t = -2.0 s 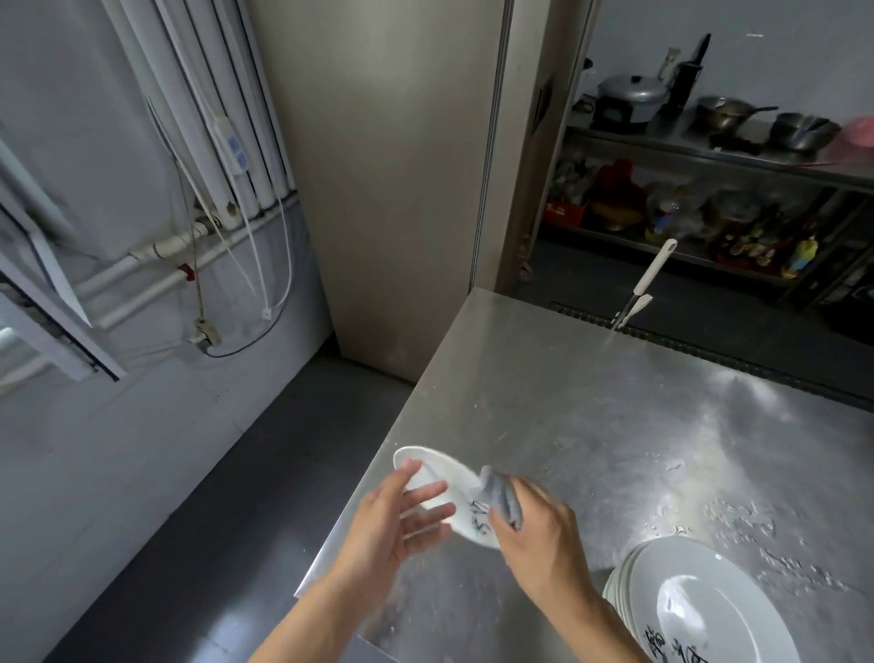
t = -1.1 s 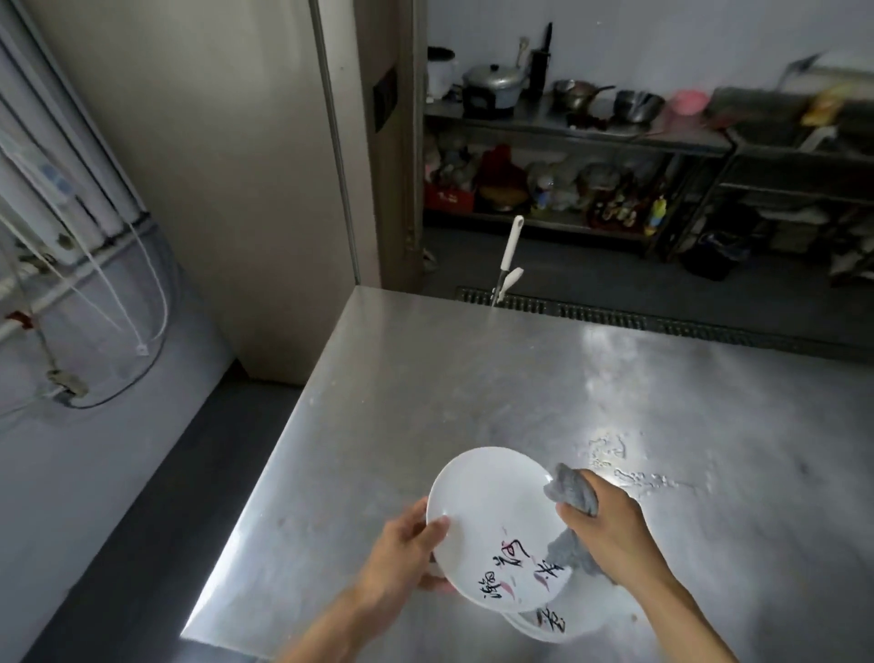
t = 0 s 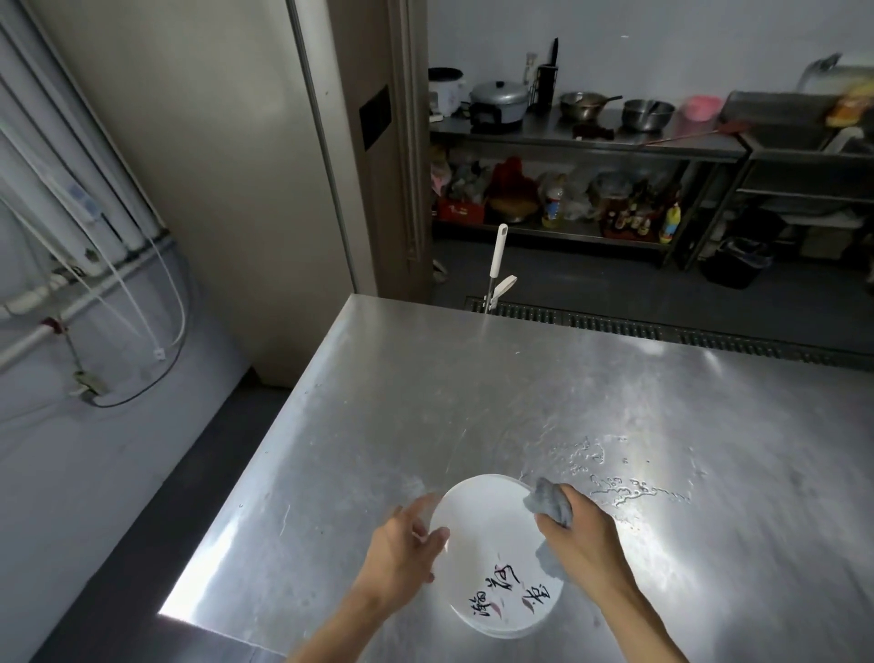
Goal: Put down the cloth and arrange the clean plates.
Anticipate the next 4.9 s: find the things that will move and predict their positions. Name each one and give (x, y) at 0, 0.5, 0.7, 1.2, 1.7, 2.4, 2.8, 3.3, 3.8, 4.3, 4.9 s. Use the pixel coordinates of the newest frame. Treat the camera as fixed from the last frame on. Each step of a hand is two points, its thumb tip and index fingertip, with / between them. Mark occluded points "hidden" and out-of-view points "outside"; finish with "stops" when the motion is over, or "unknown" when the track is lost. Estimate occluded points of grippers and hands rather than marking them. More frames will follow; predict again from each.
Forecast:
white plate with calligraphy: (496, 552) (486, 535) (486, 535) (486, 535) (494, 544) (502, 548) (510, 546) (517, 544) (517, 549) (509, 538) (499, 512)
grey cloth: (549, 517) (365, 494) (346, 504) (353, 499) stops
left hand: (446, 525)/(446, 492) (378, 520)/(380, 501) (341, 512)/(333, 522) (418, 516)/(427, 518) (438, 486)/(452, 516) (472, 491)/(450, 511) (477, 501)/(458, 517) (468, 526)/(470, 535) (463, 554)/(475, 529) (455, 555)/(466, 540) (440, 484)/(422, 437)
right hand: (544, 525)/(541, 518) (346, 475)/(348, 487) (370, 496)/(377, 475) (542, 523)/(551, 509) (536, 520)/(534, 526) (539, 524)/(541, 529) (542, 521)/(539, 534) (547, 518)/(544, 527) (545, 512)/(543, 534) (552, 503)/(539, 505) (531, 499)/(527, 449)

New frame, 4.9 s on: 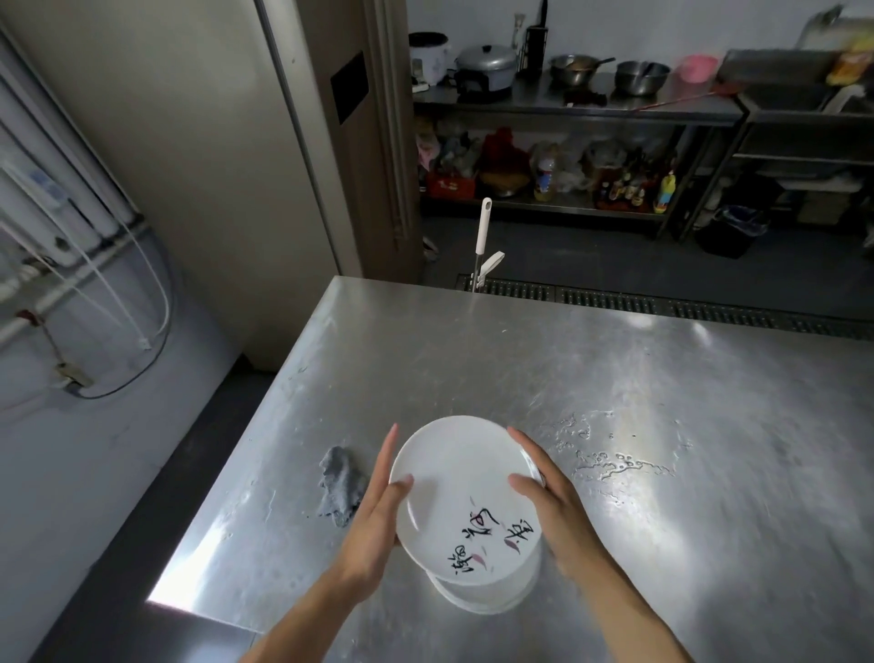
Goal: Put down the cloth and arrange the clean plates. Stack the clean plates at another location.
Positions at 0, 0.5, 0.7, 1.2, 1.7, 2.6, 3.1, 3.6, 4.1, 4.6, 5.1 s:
white plate with calligraphy: (467, 500) (460, 554) (445, 642) outside outside (595, 652) (594, 639) (593, 616) (592, 617) outside outside
left hand: (413, 471)/(396, 423) (414, 565)/(388, 501) (392, 653)/(362, 572) outside outside (576, 636)/(568, 606) (579, 622)/(565, 595) (582, 604)/(561, 572) (585, 617)/(565, 580) outside outside
right hand: (509, 482)/(505, 432) (511, 518)/(491, 466) (498, 597)/(478, 533) outside outside (620, 652)/(622, 622) (614, 636)/(614, 611) (600, 612)/(616, 588) (596, 617)/(613, 595) outside/(515, 643) outside

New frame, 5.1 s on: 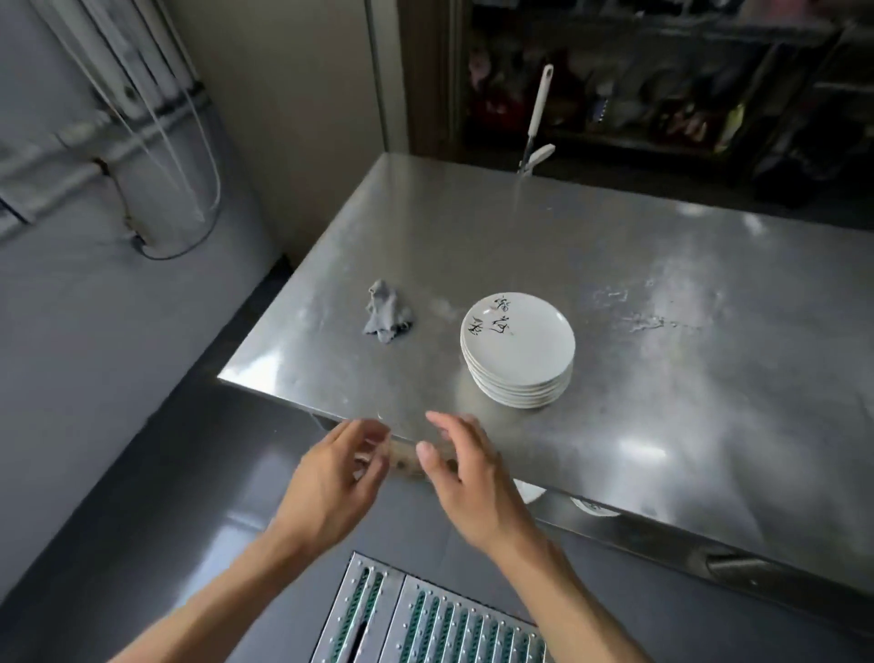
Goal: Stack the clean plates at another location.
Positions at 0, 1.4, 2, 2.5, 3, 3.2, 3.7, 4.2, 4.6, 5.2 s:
stack of white plates: (518, 346) (509, 363) (513, 361) (519, 357) (566, 491) (573, 602) (525, 632) (581, 530) (610, 485) (608, 468)
left hand: (387, 451)/(389, 441) (496, 342)/(473, 313) (493, 340)/(484, 295) (498, 345)/(481, 292) (578, 509)/(542, 421) (597, 651)/(542, 543) outside/(495, 594) (567, 546)/(556, 503) (596, 492)/(589, 457) (597, 476)/(582, 445)
right hand: (422, 446)/(425, 418) (550, 330)/(558, 308) (556, 348)/(556, 308) (571, 342)/(574, 294) (656, 493)/(643, 421) (673, 598)/(648, 515) (577, 634)/(567, 575) (614, 546)/(616, 509) (638, 504)/(643, 479) (636, 485)/(638, 464)

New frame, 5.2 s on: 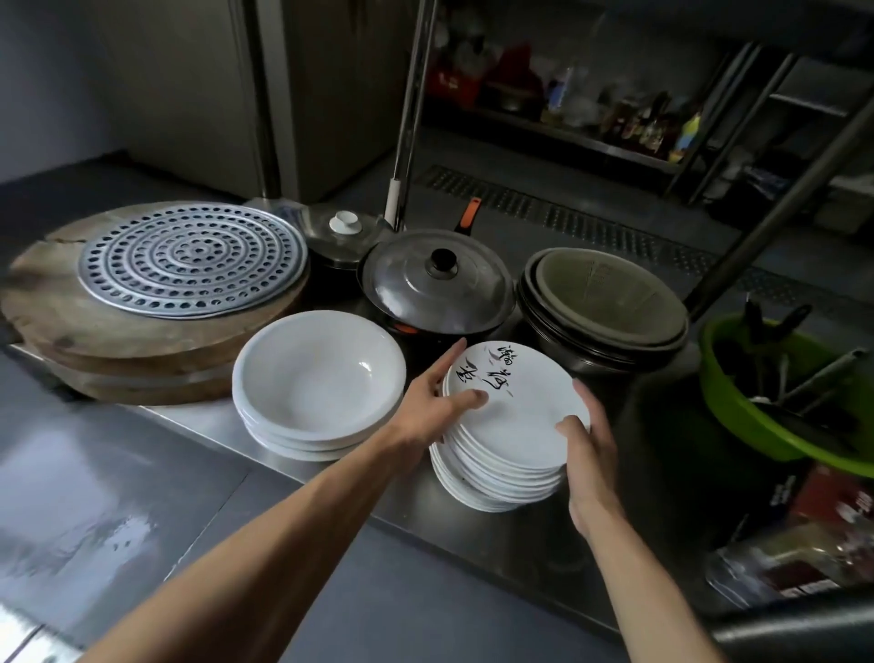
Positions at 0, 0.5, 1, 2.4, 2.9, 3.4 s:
left hand: (483, 400)/(464, 341) (478, 385)/(454, 343) (474, 373)/(451, 339) (482, 486)/(459, 395) (486, 478)/(459, 378) (485, 489)/(460, 382)
right hand: (563, 425)/(570, 381) (547, 396)/(562, 372) (537, 397)/(559, 369) (471, 500)/(544, 414) (477, 487)/(546, 400) (483, 470)/(546, 399)

